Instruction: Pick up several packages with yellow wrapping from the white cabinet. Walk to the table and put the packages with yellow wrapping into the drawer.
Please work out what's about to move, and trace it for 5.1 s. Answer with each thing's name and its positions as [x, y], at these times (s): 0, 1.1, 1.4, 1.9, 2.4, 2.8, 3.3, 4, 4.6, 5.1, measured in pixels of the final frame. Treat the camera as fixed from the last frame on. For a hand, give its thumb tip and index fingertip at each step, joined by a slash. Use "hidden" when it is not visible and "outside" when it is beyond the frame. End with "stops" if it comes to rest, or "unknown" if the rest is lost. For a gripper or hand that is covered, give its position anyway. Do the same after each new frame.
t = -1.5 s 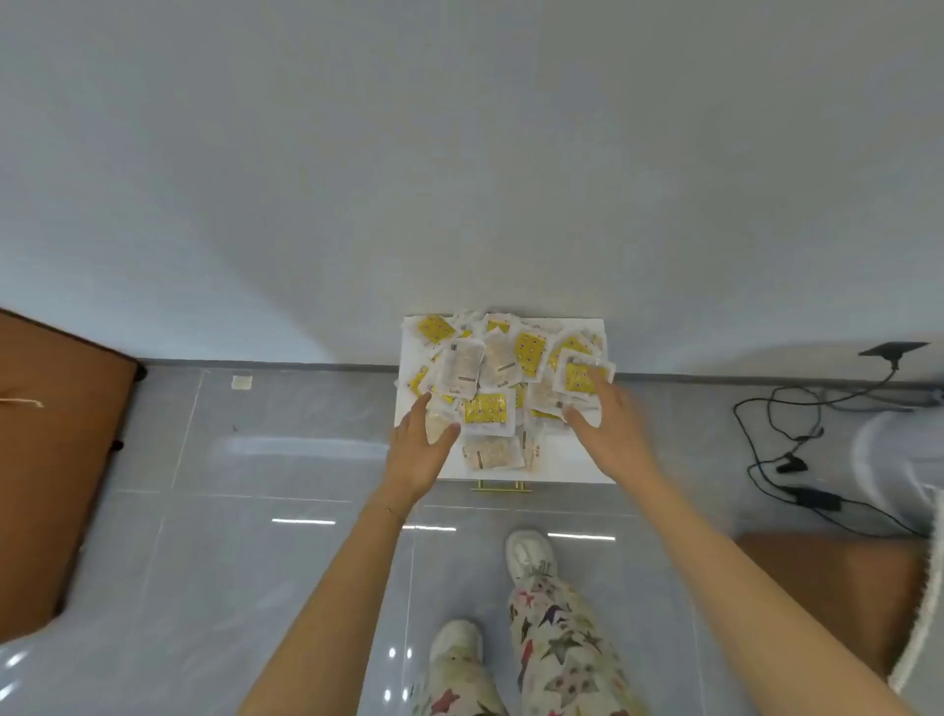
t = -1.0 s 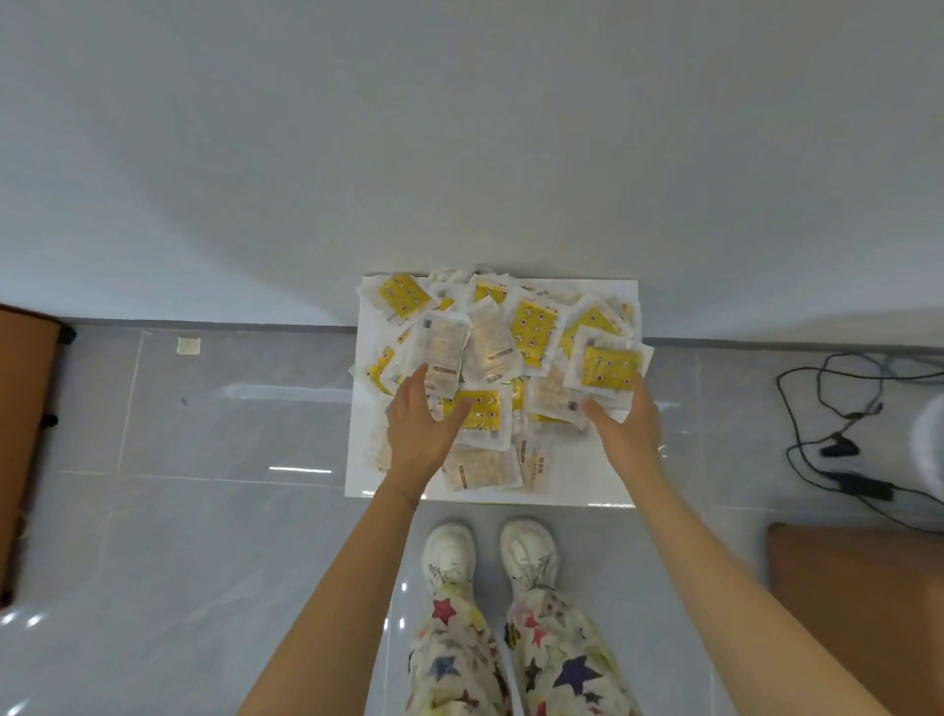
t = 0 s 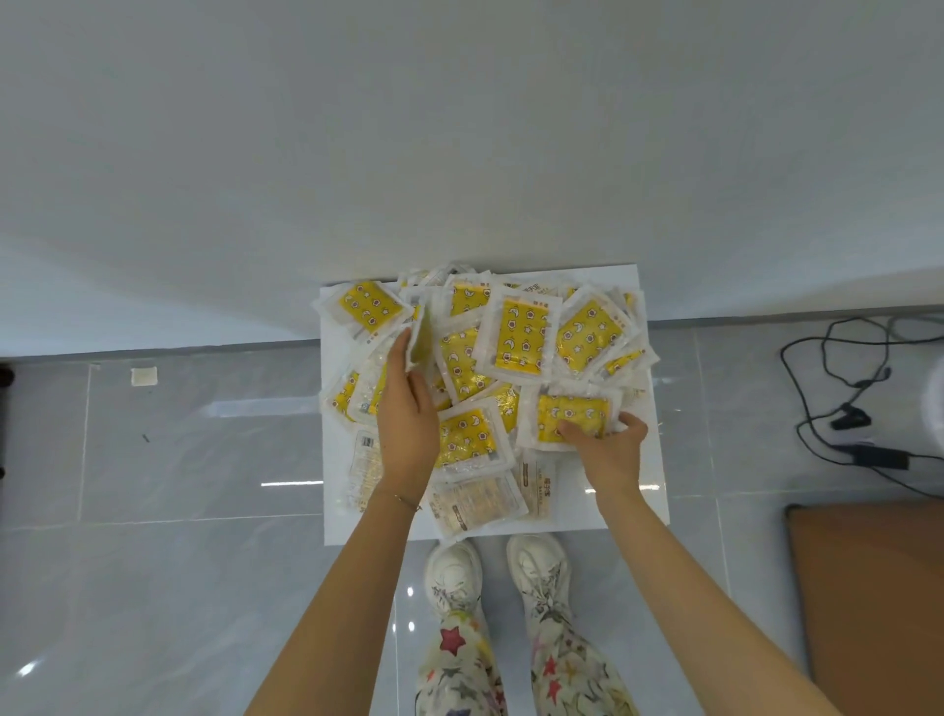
bunch of yellow packets: [416, 338] [366, 399] [361, 401] [33, 661] hidden hidden hidden hidden outside outside
bunch of yellow packets: [571, 418] [504, 339] [493, 383] [338, 601] hidden hidden hidden hidden outside outside
left hand: [411, 366]/[403, 329] [349, 418]/[343, 397] [340, 426]/[333, 399] outside unknown
right hand: [560, 422]/[614, 409] [482, 316]/[534, 298] [481, 365]/[510, 334] [309, 547]/[325, 446] unknown

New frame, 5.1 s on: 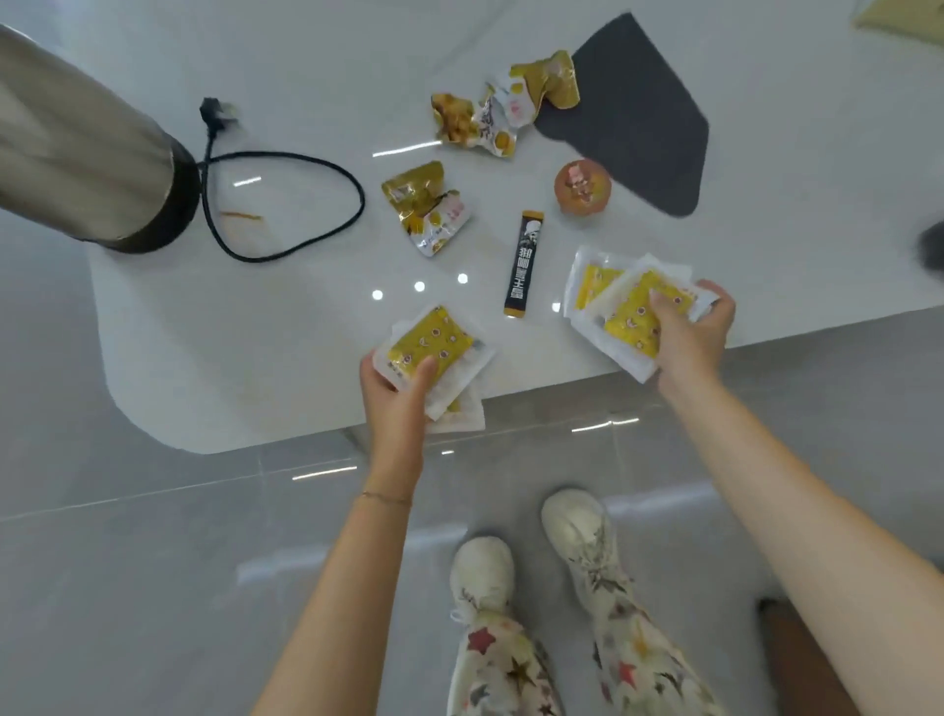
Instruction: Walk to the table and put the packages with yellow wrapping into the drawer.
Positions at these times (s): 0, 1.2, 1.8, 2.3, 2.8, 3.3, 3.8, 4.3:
bunch of yellow packets: [432, 356] [426, 319] [426, 319] [426, 319] [426, 319] [428, 315] [451, 349] [484, 467]
bunch of yellow packets: [634, 307] [615, 283] [615, 283] [615, 283] [615, 283] [607, 282] [608, 351] [568, 445]
white drawer with wood-grain interior: hidden [600, 369] [619, 419] [621, 451] stops
left hand: [432, 362]/[406, 348] [471, 467]/[450, 431] [459, 473]/[435, 437] [452, 445]/[423, 407] [426, 369]/[388, 330] [428, 336]/[360, 311] [447, 382]/[430, 361] [463, 484]/[455, 476]
right hand: [655, 295]/[691, 284] [566, 409]/[581, 359] [585, 524]/[604, 478] [566, 556]/[583, 525] [592, 309]/[632, 249] [592, 298]/[637, 216] [601, 356]/[631, 353] [566, 441]/[576, 431]

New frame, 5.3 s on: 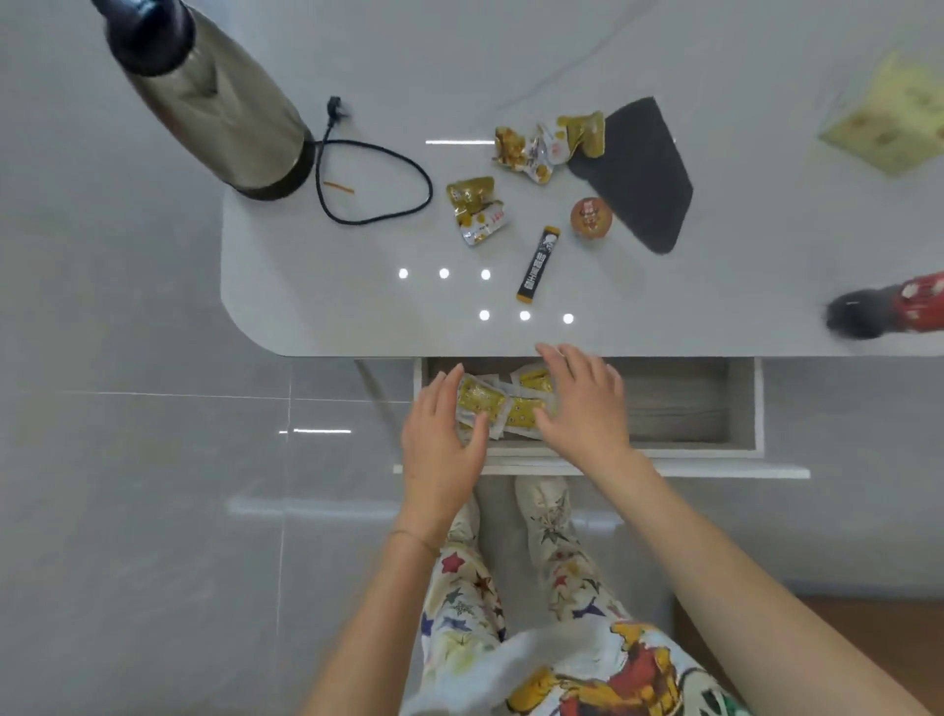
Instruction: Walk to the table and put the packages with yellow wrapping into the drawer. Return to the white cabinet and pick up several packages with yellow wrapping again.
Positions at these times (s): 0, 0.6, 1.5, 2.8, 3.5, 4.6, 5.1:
left hand: [484, 410]/[458, 365] [138, 644]/[15, 572] outside outside outside outside outside
right hand: [534, 403]/[541, 340] [260, 553]/[203, 426] outside outside outside outside outside

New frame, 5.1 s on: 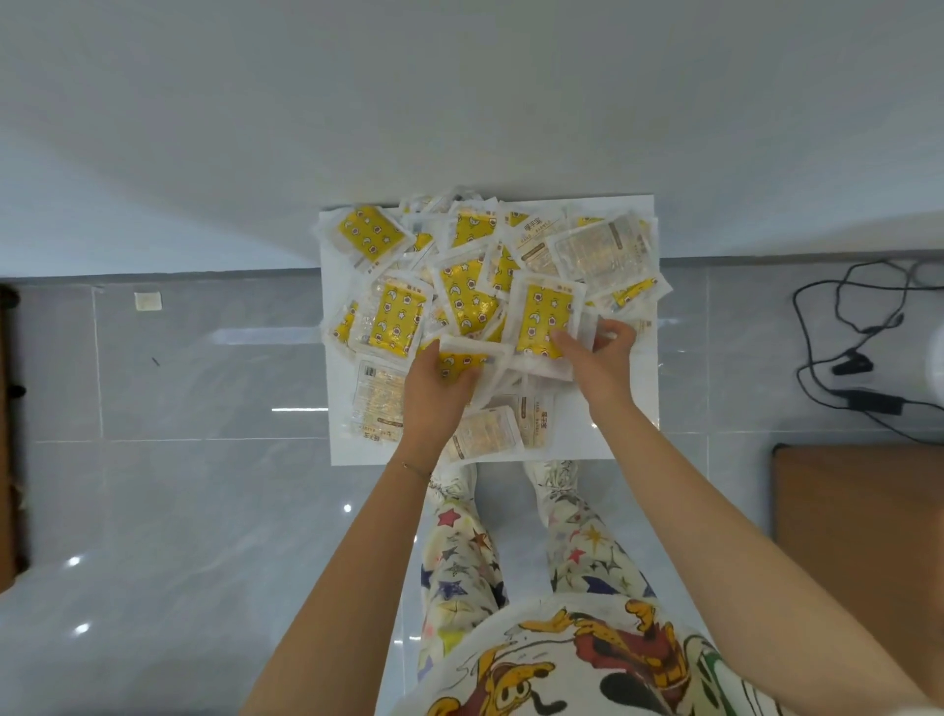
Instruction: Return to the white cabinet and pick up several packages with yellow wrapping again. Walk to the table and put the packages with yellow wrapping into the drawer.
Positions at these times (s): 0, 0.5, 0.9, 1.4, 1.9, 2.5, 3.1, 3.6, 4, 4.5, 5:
bunch of yellow packets: [466, 368] [430, 375] [338, 416] outside outside outside outside outside outside outside outside
bunch of yellow packets: [546, 322] [527, 339] [462, 340] outside outside outside outside outside outside outside outside
left hand: [476, 366]/[469, 341] [438, 358]/[421, 332] [336, 395]/[312, 383] outside outside outside outside outside outside outside outside
right hand: [553, 332]/[594, 322] [533, 342]/[570, 307] [473, 345]/[501, 252] outside outside outside outside outside outside outside outside

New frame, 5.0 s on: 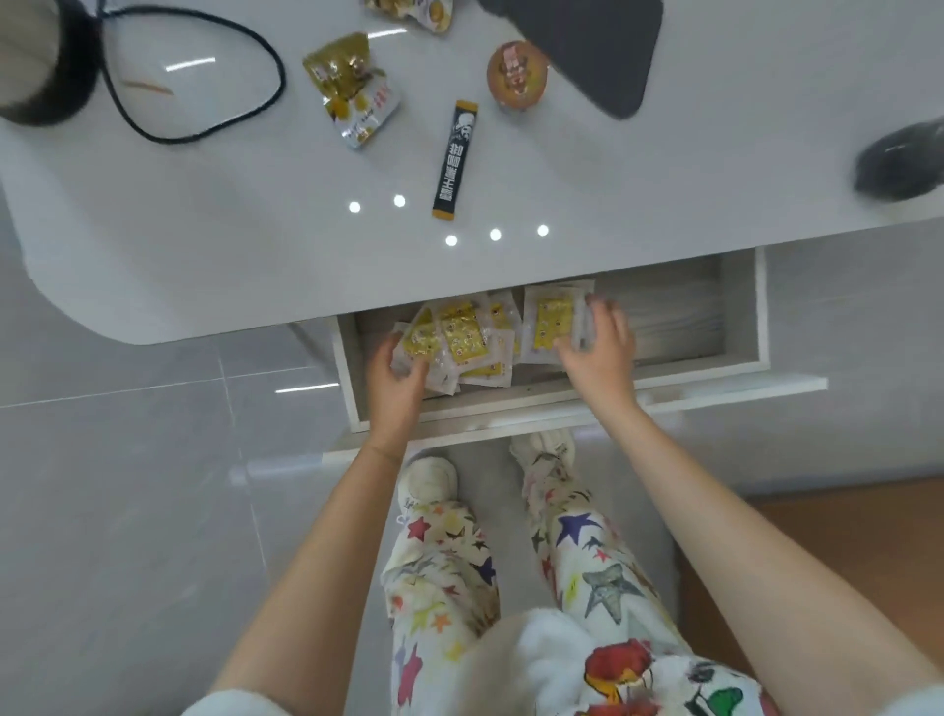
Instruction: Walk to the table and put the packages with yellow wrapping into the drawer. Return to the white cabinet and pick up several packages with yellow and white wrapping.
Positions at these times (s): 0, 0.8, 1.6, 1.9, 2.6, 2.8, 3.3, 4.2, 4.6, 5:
bunch of yellow packets: [443, 338] [442, 364] stops
left hand: [427, 355]/[402, 328] outside unknown
right hand: [554, 339]/[586, 298] outside unknown

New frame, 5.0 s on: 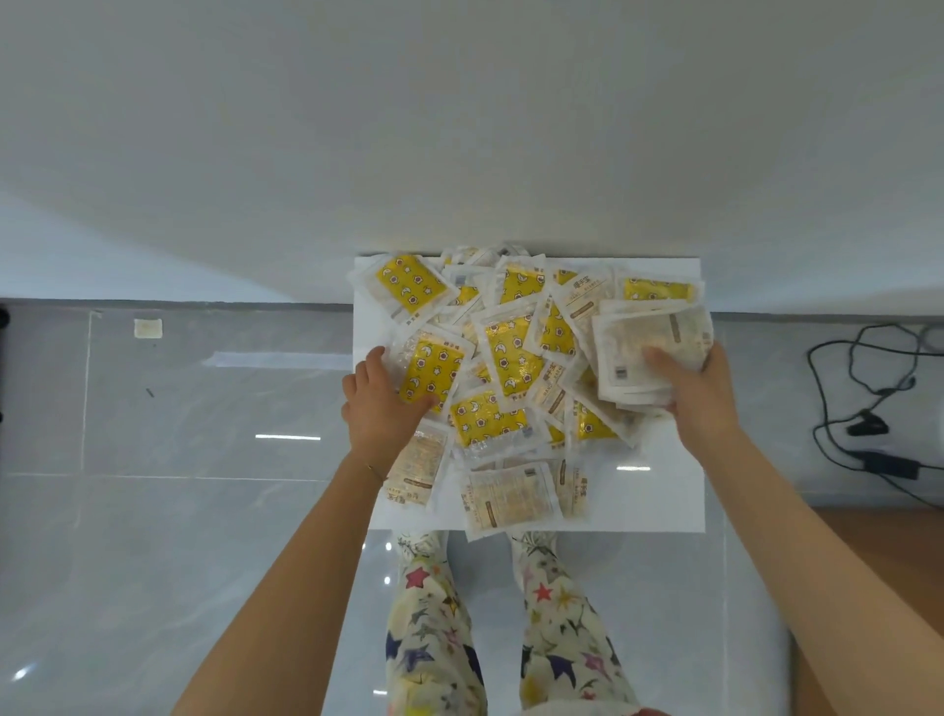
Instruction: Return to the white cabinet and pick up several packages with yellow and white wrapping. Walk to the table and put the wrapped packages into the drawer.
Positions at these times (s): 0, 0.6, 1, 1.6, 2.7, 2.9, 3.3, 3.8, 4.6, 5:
bunch of yellow and white packets: [431, 373] [402, 360] [300, 399] outside hidden hidden outside outside outside outside
bunch of yellow and white packets: [652, 351] [542, 388] [546, 391] hidden hidden hidden hidden outside outside outside
left hand: [435, 392]/[381, 350] [407, 381]/[381, 361] [329, 438]/[311, 386] outside unknown
right hand: [641, 352]/[669, 335] [541, 391]/[574, 351] [549, 392]/[611, 324] unknown

